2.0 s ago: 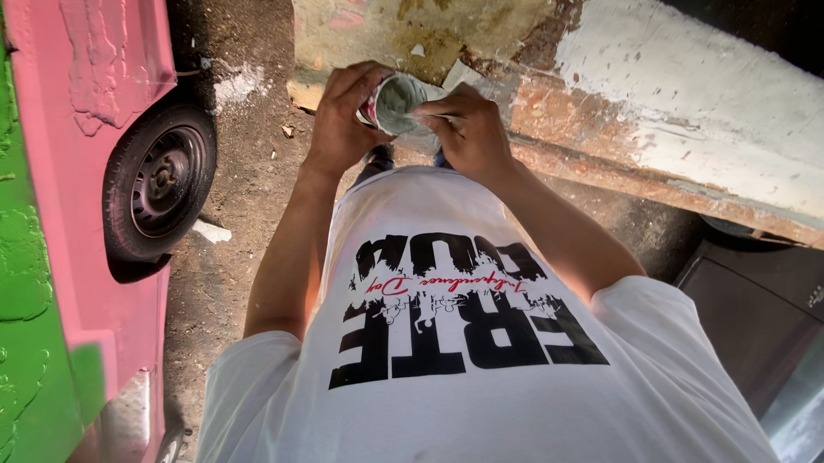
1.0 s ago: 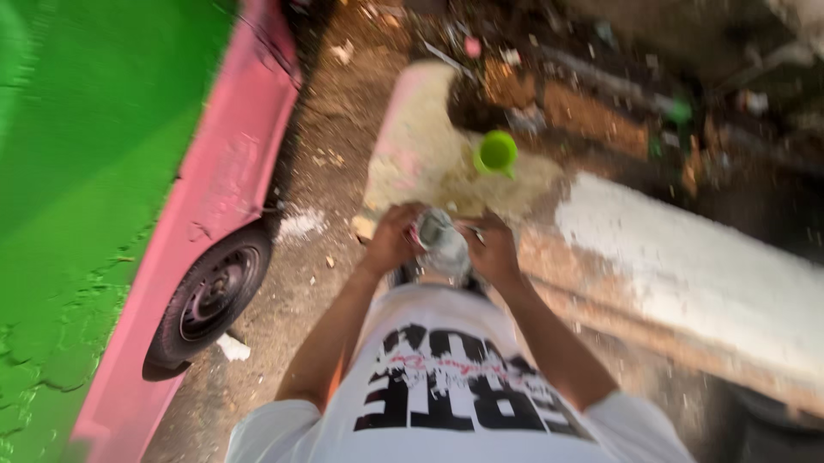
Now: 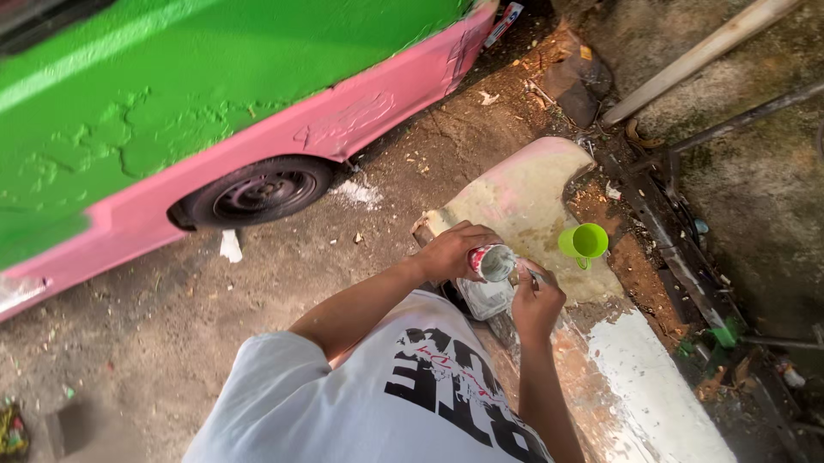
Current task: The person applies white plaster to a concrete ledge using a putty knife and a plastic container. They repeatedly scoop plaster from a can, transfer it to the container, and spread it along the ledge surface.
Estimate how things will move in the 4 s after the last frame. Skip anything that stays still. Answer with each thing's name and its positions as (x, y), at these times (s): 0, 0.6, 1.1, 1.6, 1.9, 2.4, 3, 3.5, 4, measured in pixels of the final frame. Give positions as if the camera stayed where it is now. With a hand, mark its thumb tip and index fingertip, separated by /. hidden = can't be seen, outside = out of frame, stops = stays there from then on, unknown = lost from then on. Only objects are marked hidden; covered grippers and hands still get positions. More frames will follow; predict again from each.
red and white plaster can: (492, 262) (483, 269) (470, 239) (471, 232) (471, 232) (470, 236) (468, 216) (467, 221) (465, 210)
thin metal stirring tool: (528, 273) (501, 262) (476, 252) (478, 241) (488, 245) (487, 257) (492, 236) (495, 235) (494, 214)
flat rectangular putty scraper: (555, 291) (555, 291) (555, 291) (555, 291) (555, 291) (555, 291) (555, 291) (531, 282) (512, 276)
left hand: (480, 282)/(500, 244) (466, 284)/(489, 245) (462, 248)/(484, 215) (454, 243)/(486, 214) (453, 243)/(490, 215) (453, 244)/(490, 221) (460, 237)/(483, 200) (459, 241)/(478, 205) (462, 234)/(475, 194)
right hand: (520, 271)/(520, 264) (511, 274)/(511, 268) (489, 255)/(482, 249) (486, 252)/(481, 244) (491, 252)/(489, 244) (485, 257)/(485, 251) (495, 229)/(497, 226) (488, 241)/(518, 239) (501, 286)/(525, 286)

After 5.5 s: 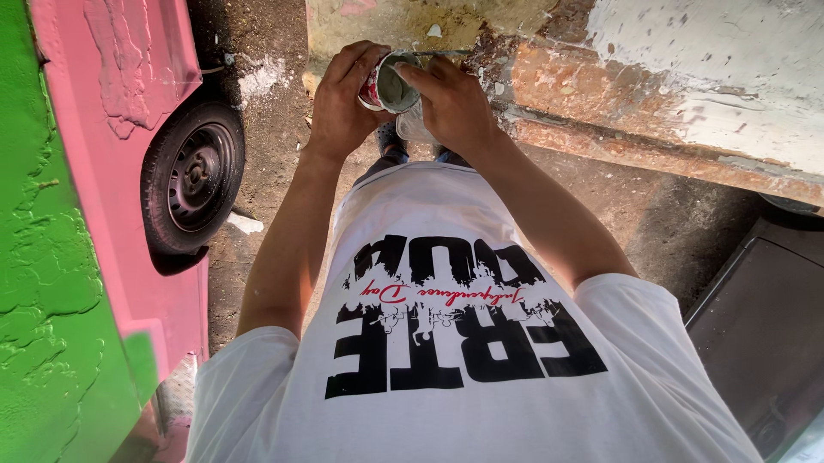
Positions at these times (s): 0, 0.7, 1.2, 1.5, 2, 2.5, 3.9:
red and white plaster can: (390, 84) (409, 95) (387, 69) (387, 68) (292, 65) stops
thin metal stirring tool: hidden hidden (386, 33) (363, 42) (248, 46) stops
flat rectangular putty scraper: (415, 77) (419, 93) (459, 83) (458, 79) (454, 80) (428, 146) (485, 76)
square clear plastic tray: (418, 121) (418, 121) (418, 121) (418, 121) (423, 106) (394, 127) (367, 89)
left hand: (397, 109)/(386, 49) (401, 113)/(393, 52) (401, 88)/(359, 34) (406, 86)/(352, 33) (403, 114)/(403, 110) (361, 100)/(366, 77) (334, 76)/(340, 64)
right hand: (425, 88)/(399, 63) (417, 80)/(404, 76) (466, 85)/(463, 65) (464, 85)/(466, 61) (466, 91)/(468, 63) (463, 100)/(444, 121) (504, 77)/(503, 54)

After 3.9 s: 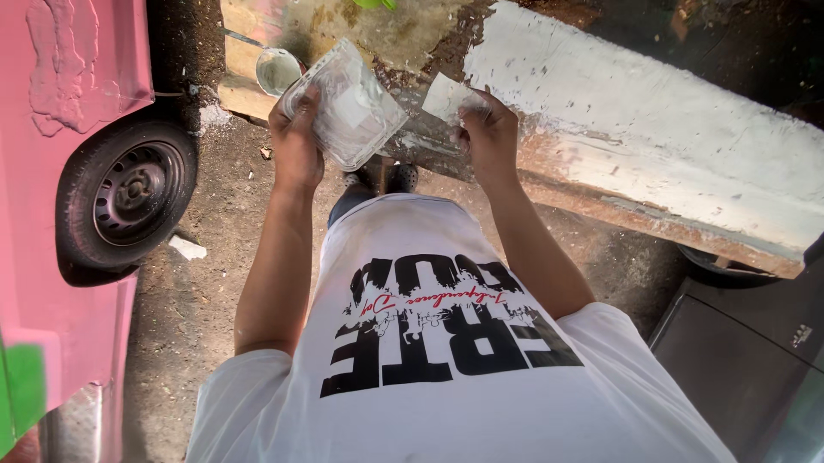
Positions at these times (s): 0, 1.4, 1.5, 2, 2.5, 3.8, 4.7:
flat rectangular putty scraper: (452, 102) (453, 95) (470, 86) (461, 97) (414, 112) (470, 162) (477, 147)
square clear plastic tray: (345, 105) (362, 111) (341, 95) (335, 98) (361, 114) (525, 152) (534, 145)
left hand: (315, 90)/(321, 81) (324, 87)/(334, 81) (304, 85)/(307, 68) (295, 86)/(307, 81) (362, 142)/(367, 109) (443, 122)/(433, 135) (442, 114)/(427, 135)
right hand: (466, 112)/(466, 94) (465, 107)/(458, 86) (476, 98)/(479, 82) (472, 114)/(469, 110) (419, 118)/(412, 124) (476, 184)/(470, 150) (478, 167)/(484, 148)

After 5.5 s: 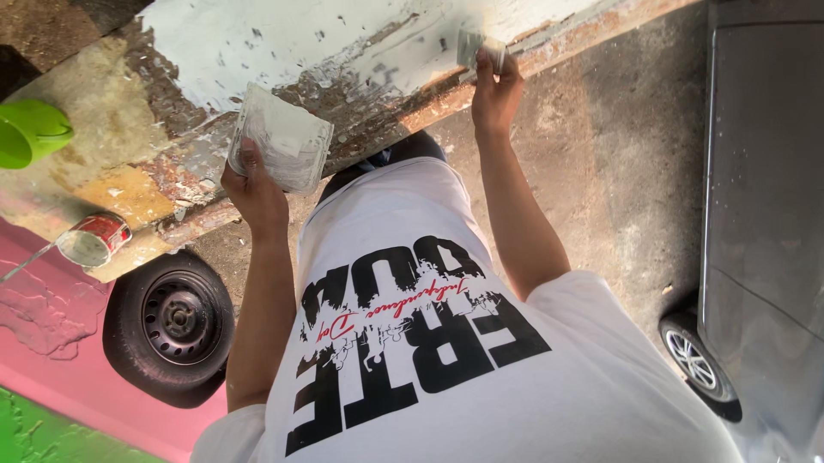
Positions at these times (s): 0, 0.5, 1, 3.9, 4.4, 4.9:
flat rectangular putty scraper: (480, 51) (383, 69) (393, 59) (371, 103) (410, 59) (500, 9)
square clear plastic tray: (281, 138) (282, 125) (274, 127) (260, 137) (270, 129) (292, 114)
left hand: (246, 141)/(266, 150) (242, 128)/(262, 146) (230, 138)/(244, 141) (227, 154)/(207, 149) (254, 145)/(216, 128) (241, 119)/(240, 102)
right hand: (482, 52)/(478, 58) (394, 121)/(380, 94) (399, 88)/(401, 86) (386, 110)/(379, 93) (413, 84)/(411, 67) (491, 16)/outside

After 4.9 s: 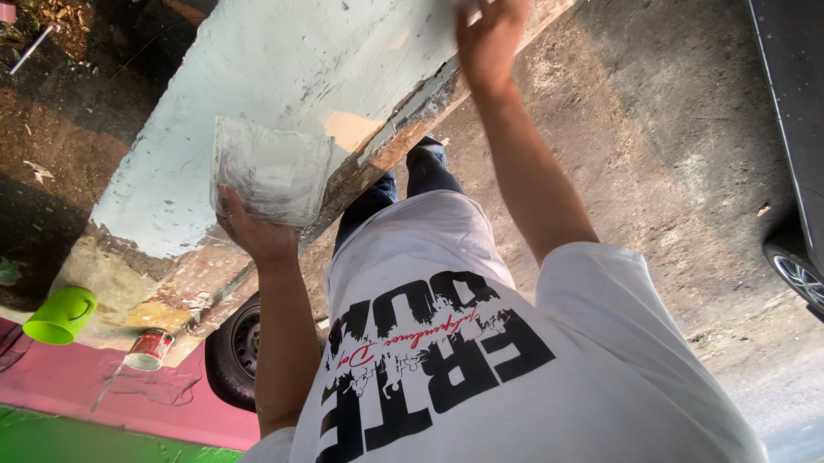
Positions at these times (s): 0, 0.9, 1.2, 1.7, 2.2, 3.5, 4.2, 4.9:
flat rectangular putty scraper: (451, 13) (363, 109) (432, 19) (377, 81) (337, 126) (339, 153) (332, 158) (395, 84)
square clear plastic tray: (270, 171) (266, 162) (264, 167) (274, 144) (308, 166) (263, 155) (243, 156) (237, 155)
left hand: (223, 191)/(221, 173) (219, 185)/(217, 164) (208, 190)/(214, 168) (234, 176)/(263, 168) (312, 185)/(299, 154) (233, 184)/(258, 208) (211, 195)/(240, 213) (202, 197)/(232, 210)
right hand: (443, 22)/(440, 3) (401, 118)/(384, 116) (433, 28)/(423, 14) (378, 85)/(372, 76) (340, 122)/(333, 116) (354, 170)/(332, 150) (345, 159)/(328, 152) (383, 106)/(368, 97)

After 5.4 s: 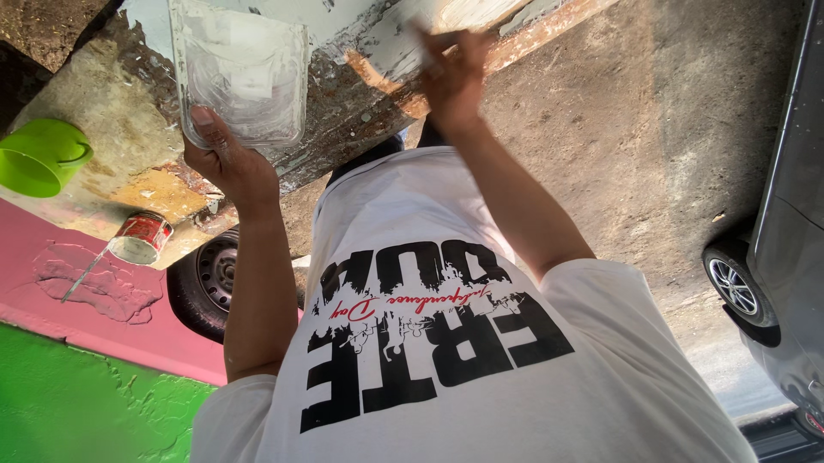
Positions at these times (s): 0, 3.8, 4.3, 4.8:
flat rectangular putty scraper: (418, 36) hidden (374, 81) (435, 5)
square clear plastic tray: (241, 73) (259, 74) (266, 69) (275, 66)
left hand: (196, 114)/(231, 133) (210, 112)/(229, 112) (217, 112)/(227, 104) (243, 103)/(226, 85)

